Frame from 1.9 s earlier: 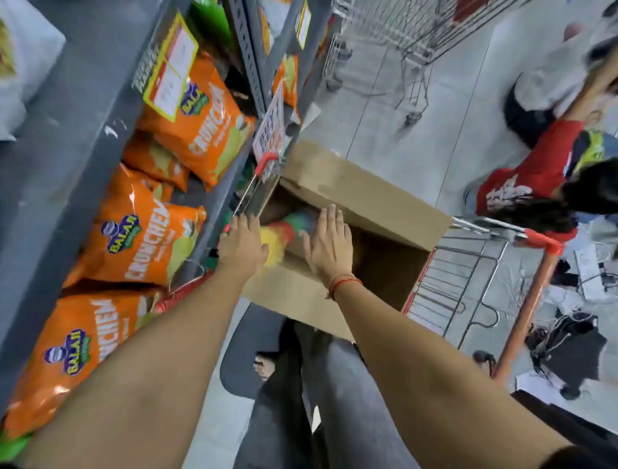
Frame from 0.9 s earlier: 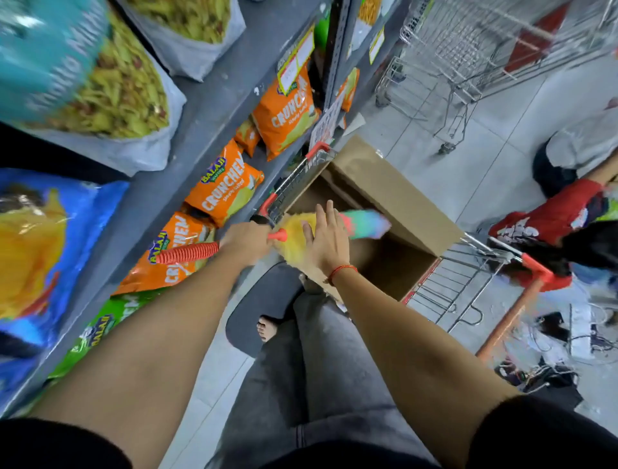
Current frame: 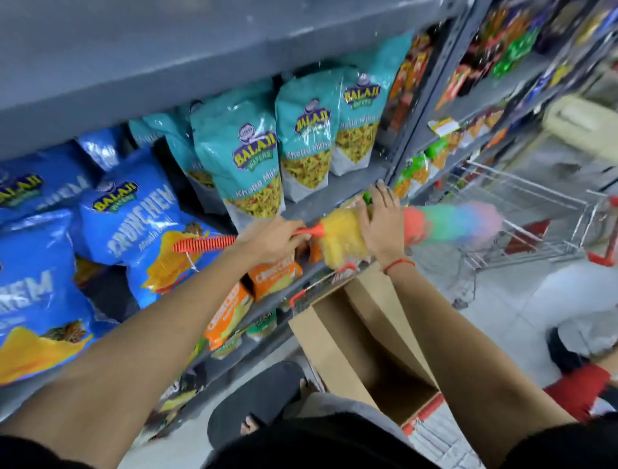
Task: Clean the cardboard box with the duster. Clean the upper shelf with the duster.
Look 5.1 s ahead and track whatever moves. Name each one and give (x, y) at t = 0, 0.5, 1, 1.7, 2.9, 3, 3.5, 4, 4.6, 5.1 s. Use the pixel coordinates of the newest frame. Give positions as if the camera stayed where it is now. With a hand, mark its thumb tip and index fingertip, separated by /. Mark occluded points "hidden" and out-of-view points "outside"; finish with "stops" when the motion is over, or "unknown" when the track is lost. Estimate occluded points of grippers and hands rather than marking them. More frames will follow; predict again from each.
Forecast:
rainbow feather duster with red handle: (341, 233) (380, 42) outside outside outside outside outside outside outside outside
left hand: (309, 231)/(302, 229) (320, 51)/(300, 59) outside outside outside outside outside outside/(124, 0) outside outside
right hand: (360, 198)/(370, 189) outside outside outside outside/(323, 20) outside/(321, 13) outside/(318, 1) outside/(321, 9) outside/(262, 5) outside

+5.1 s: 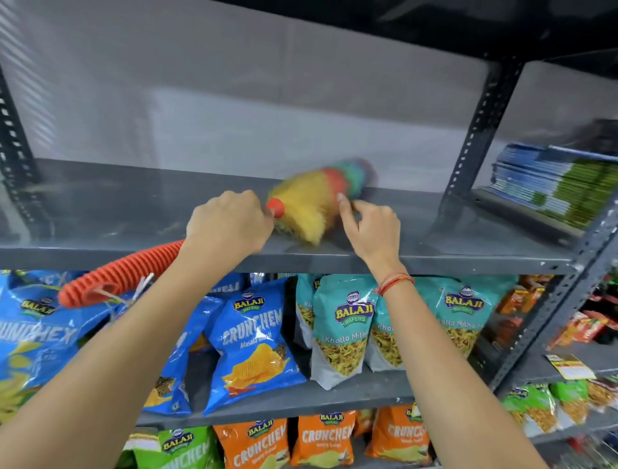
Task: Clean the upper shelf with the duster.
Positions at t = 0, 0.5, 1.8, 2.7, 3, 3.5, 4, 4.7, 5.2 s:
rainbow feather duster with red handle: (301, 202) (293, 209) (286, 226) (135, 226) (116, 233) outside outside outside outside
left hand: (272, 201)/(246, 212) (263, 210)/(235, 236) (251, 224)/(226, 233) (80, 240)/(60, 259) (51, 254)/(31, 282) outside outside outside outside
right hand: (341, 195)/(355, 224) (335, 221)/(348, 251) (345, 226)/(345, 249) (209, 224)/(224, 244) (177, 223)/(193, 246) (128, 227)/(157, 252) (53, 253)/(111, 255) (36, 276)/(85, 254) (39, 283)/(86, 248)

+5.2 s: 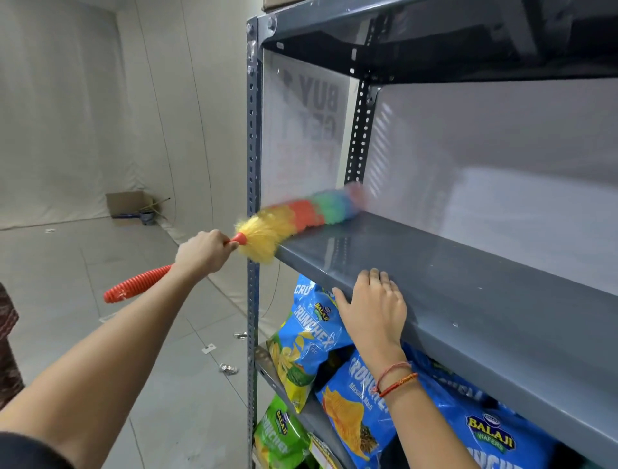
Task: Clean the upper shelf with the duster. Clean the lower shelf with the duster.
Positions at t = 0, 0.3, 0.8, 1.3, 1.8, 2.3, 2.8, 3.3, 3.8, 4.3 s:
rainbow feather duster with red handle: (264, 232) (273, 233) (275, 235) (250, 236) (285, 241) (271, 248) (344, 281) (501, 362) outside outside
left hand: (240, 238)/(229, 244) (246, 243)/(235, 256) (251, 246)/(236, 256) (225, 246)/(212, 253) (263, 255)/(250, 265) (242, 255)/(226, 262) (319, 288)/(300, 300) (488, 357)/(467, 362) outside outside
right hand: (335, 305)/(368, 292) (333, 297)/(369, 281) (328, 279)/(356, 269) (324, 278)/(356, 263) (325, 280)/(357, 262) (326, 279)/(359, 264) (366, 258)/(390, 256) (497, 307)/(524, 329) outside outside

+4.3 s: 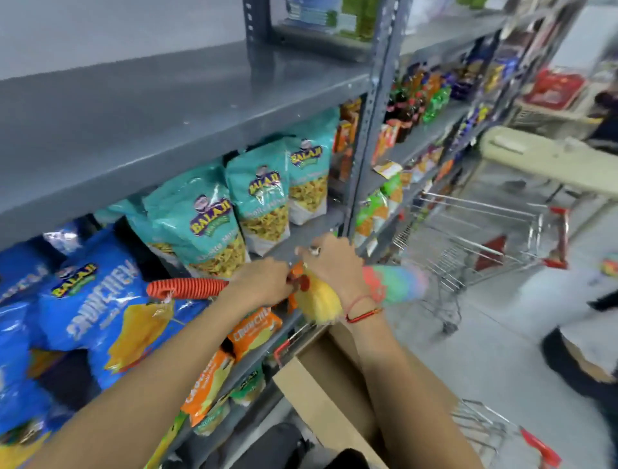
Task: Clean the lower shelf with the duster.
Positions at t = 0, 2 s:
rainbow feather duster with red handle: (317, 292) (313, 344)
left hand: (300, 281)/(284, 280) (303, 351)/(301, 359)
right hand: (299, 248)/(310, 258) (326, 359)/(330, 360)

